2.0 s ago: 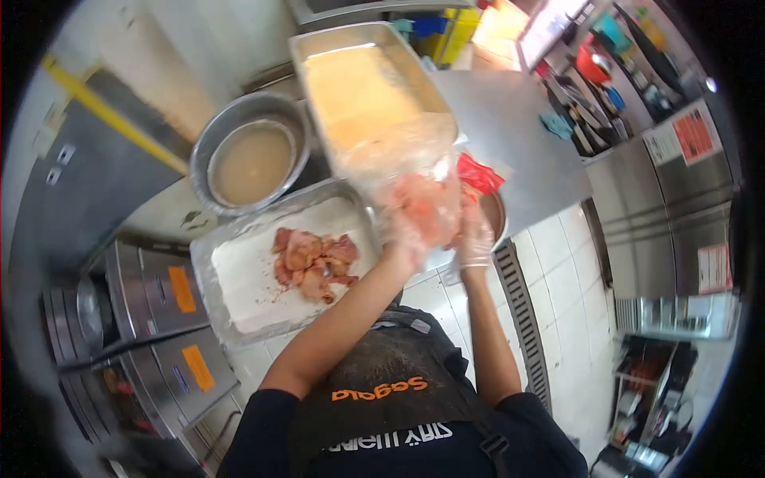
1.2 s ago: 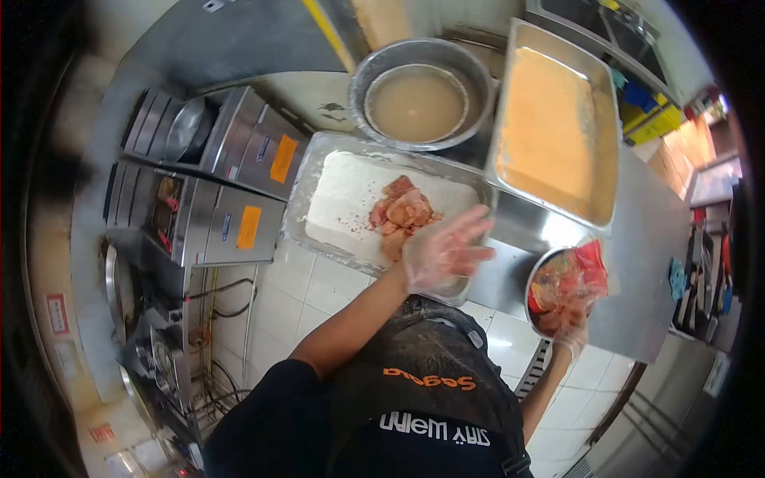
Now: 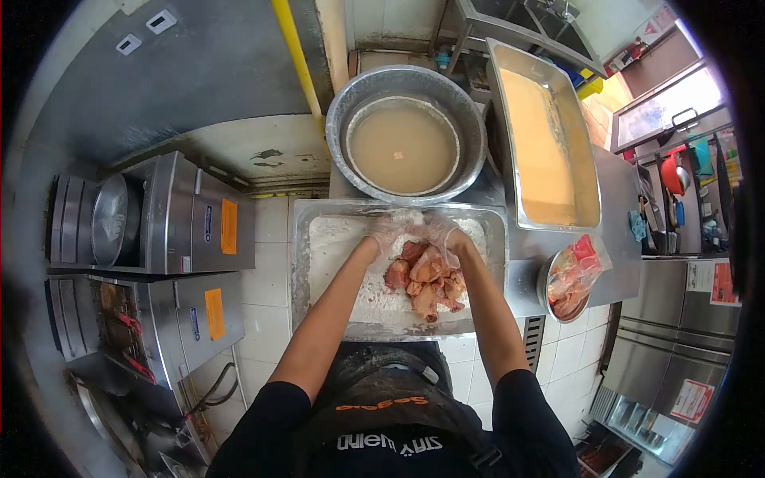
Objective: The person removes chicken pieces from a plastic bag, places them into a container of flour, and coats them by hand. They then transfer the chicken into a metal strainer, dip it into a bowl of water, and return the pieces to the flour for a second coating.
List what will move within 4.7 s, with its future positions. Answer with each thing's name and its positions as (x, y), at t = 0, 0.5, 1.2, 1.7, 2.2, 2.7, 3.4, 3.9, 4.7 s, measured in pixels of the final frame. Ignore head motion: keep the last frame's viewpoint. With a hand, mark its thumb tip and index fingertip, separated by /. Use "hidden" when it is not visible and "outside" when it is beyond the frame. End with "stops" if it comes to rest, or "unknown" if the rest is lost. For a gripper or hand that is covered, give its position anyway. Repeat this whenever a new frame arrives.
pile of raw chicken pieces: (426, 277) (434, 284) (425, 280) (422, 283) (424, 284) (425, 288) (418, 281) (410, 291) (407, 286)
left hand: (411, 221)/(406, 216) (417, 249)/(404, 238) (411, 249)/(402, 234) (393, 238)/(388, 236) (388, 243)/(395, 244) (393, 258)/(403, 262) (414, 251)/(400, 234) (407, 263)/(388, 248) (402, 258)/(386, 239)
right hand: (411, 227)/(414, 215) (433, 254)/(433, 234) (424, 276)/(417, 242) (409, 263)/(412, 229) (415, 267)/(423, 238) (430, 263)/(440, 255) (409, 264)/(409, 251) (407, 268)/(418, 246) (424, 255)/(435, 228)

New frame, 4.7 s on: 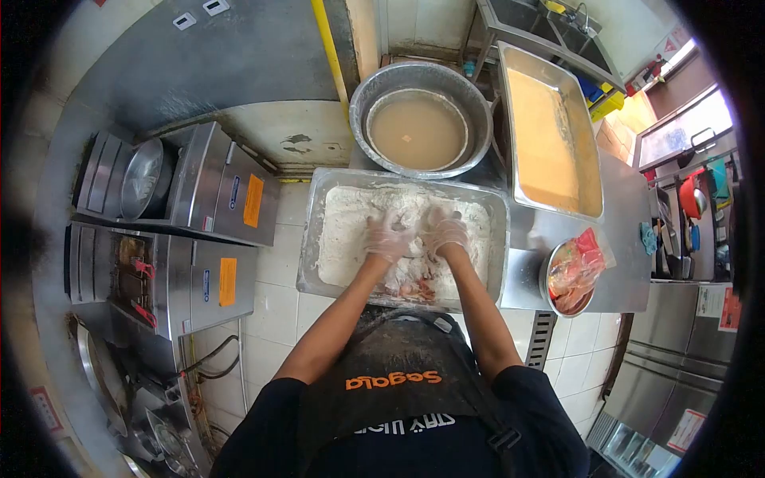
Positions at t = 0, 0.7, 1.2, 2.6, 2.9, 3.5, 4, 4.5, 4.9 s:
pile of raw chicken pieces: (410, 257) (413, 260) (417, 261) (416, 139) (421, 147) (408, 268) (408, 251) (425, 140) (411, 281)
left hand: (406, 227)/(394, 209) (405, 239)/(397, 216) (403, 227)/(400, 212) (410, 144)/(408, 135) (406, 157)/(403, 148) (379, 222)/(371, 202) (405, 224)/(400, 217) (409, 152)/(409, 145) (411, 260)/(402, 252)
right hand: (428, 228)/(441, 205) (431, 236)/(437, 228) (450, 221)/(448, 218) (429, 140)/(428, 131) (434, 147)/(436, 146) (436, 237)/(444, 227) (415, 220)/(418, 219) (441, 149)/(440, 143) (410, 268)/(422, 249)

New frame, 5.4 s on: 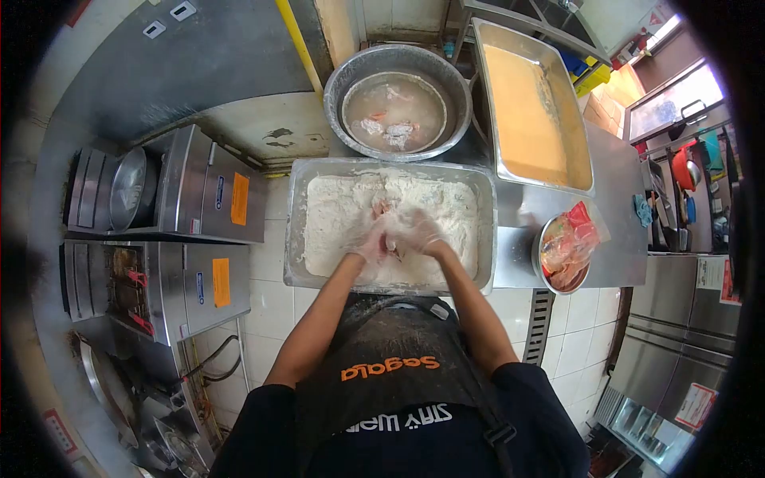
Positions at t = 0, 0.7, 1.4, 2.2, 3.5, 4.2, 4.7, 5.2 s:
pile of raw chicken pieces: (390, 233) (387, 237) (387, 232) (392, 232) (394, 116) (394, 113) stops
left hand: (382, 214)/(383, 212) (381, 232)/(381, 223) (385, 232)/(388, 225) (387, 234)/(380, 224) (382, 118)/(379, 109) (303, 193)/(334, 197) (350, 114)/(346, 108) (353, 100)/(350, 98)
right hand: (396, 231)/(406, 213) (391, 248)/(393, 220) (390, 249)/(402, 223) (409, 232)/(425, 210) (409, 109)/(414, 103) (396, 193)/(396, 190) (434, 98)/(439, 99) (444, 105)/(444, 108)

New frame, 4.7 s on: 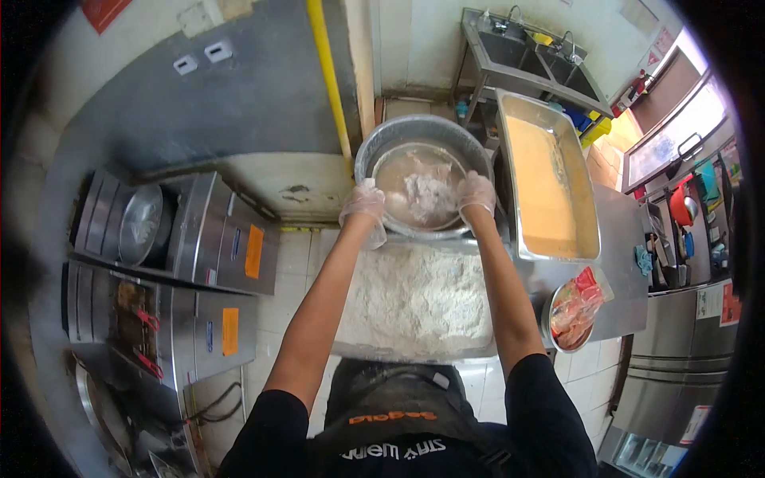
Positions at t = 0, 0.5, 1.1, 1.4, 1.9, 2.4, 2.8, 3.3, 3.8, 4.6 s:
round metal mesh strainer: (418, 186) (420, 188) (421, 166) (419, 166) (420, 163) (424, 180) (418, 237) (405, 292) (436, 212) (418, 186)
pile of raw chicken pieces: (426, 191) (424, 185) (427, 153) (427, 154) (430, 152) (429, 178) (423, 245) (409, 322) (404, 313) (404, 313)
left hand: (383, 188)/(377, 181) (382, 171)/(379, 168) (367, 138)/(368, 131) (366, 138)/(369, 129) (368, 133)/(369, 126) (365, 150)/(366, 139) (346, 232)/(344, 218) (336, 303)/(340, 297) (342, 272)/(324, 251) (333, 294)/(320, 271)
right hand: (464, 178)/(467, 178) (469, 182)/(468, 184) (477, 155)/(480, 163) (474, 161)/(478, 167) (477, 161)/(480, 166) (484, 180)/(488, 185) (482, 242)/(486, 248) (464, 309)/(468, 309) (503, 246)/(512, 245) (459, 244)/(450, 253)

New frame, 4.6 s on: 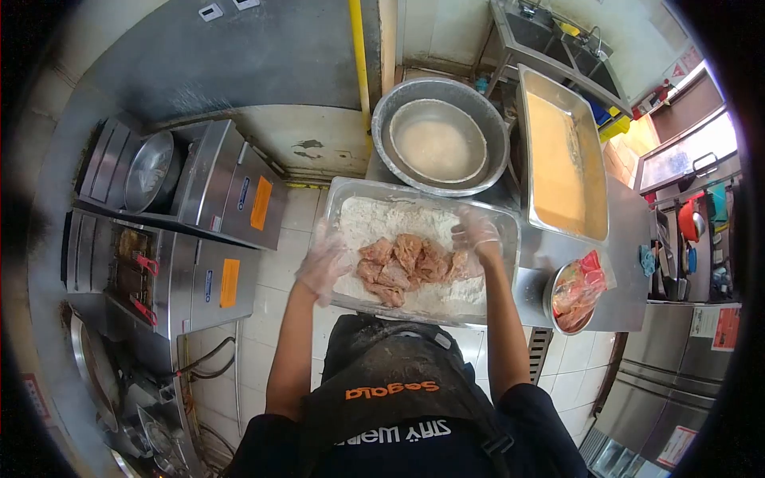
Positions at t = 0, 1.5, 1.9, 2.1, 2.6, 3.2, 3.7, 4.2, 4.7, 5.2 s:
pile of raw chicken pieces: (409, 265) (411, 274) (419, 272) (418, 273) (408, 266) (405, 266) (397, 262) (399, 258) (399, 252) (396, 259)
left hand: (340, 237)/(328, 215) (413, 241)/(405, 234) (420, 236)/(412, 229) (419, 232)/(408, 230) (389, 233)/(390, 226) (363, 240)/(358, 234) (366, 229)/(379, 234) (385, 244)/(391, 243) (377, 234)/(392, 242) (369, 219)/(384, 227)
right hand: (470, 203)/(460, 213) (452, 247)/(463, 243) (458, 249)/(471, 246) (457, 249)/(469, 246) (464, 256)/(461, 255) (457, 263)/(482, 247) (425, 247)/(440, 223) (420, 263)/(431, 250) (418, 250)/(434, 227) (394, 227)/(409, 211)

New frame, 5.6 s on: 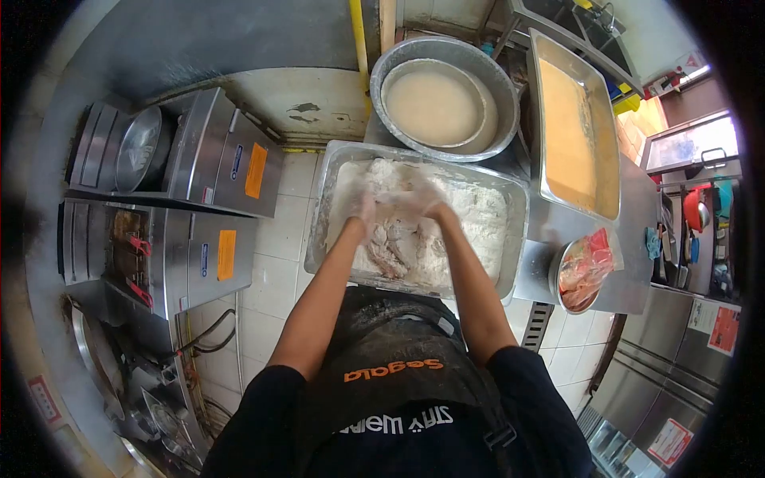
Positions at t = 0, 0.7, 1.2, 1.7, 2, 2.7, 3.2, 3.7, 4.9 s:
left hand: (364, 179)/(353, 179) (381, 219)/(378, 214) (378, 206)/(392, 212) (372, 214)/(381, 213) (379, 211)/(387, 211) (351, 196)/(367, 202) (366, 190)/(364, 196) (384, 197)/(376, 199) (377, 208)/(380, 203)
right hand: (392, 193)/(404, 167) (423, 214)/(430, 200) (426, 222)/(430, 200) (410, 229)/(418, 214) (406, 233)/(416, 221) (392, 197)/(412, 178) (383, 190)/(401, 174) (392, 219)/(414, 197) (406, 230)/(412, 220)

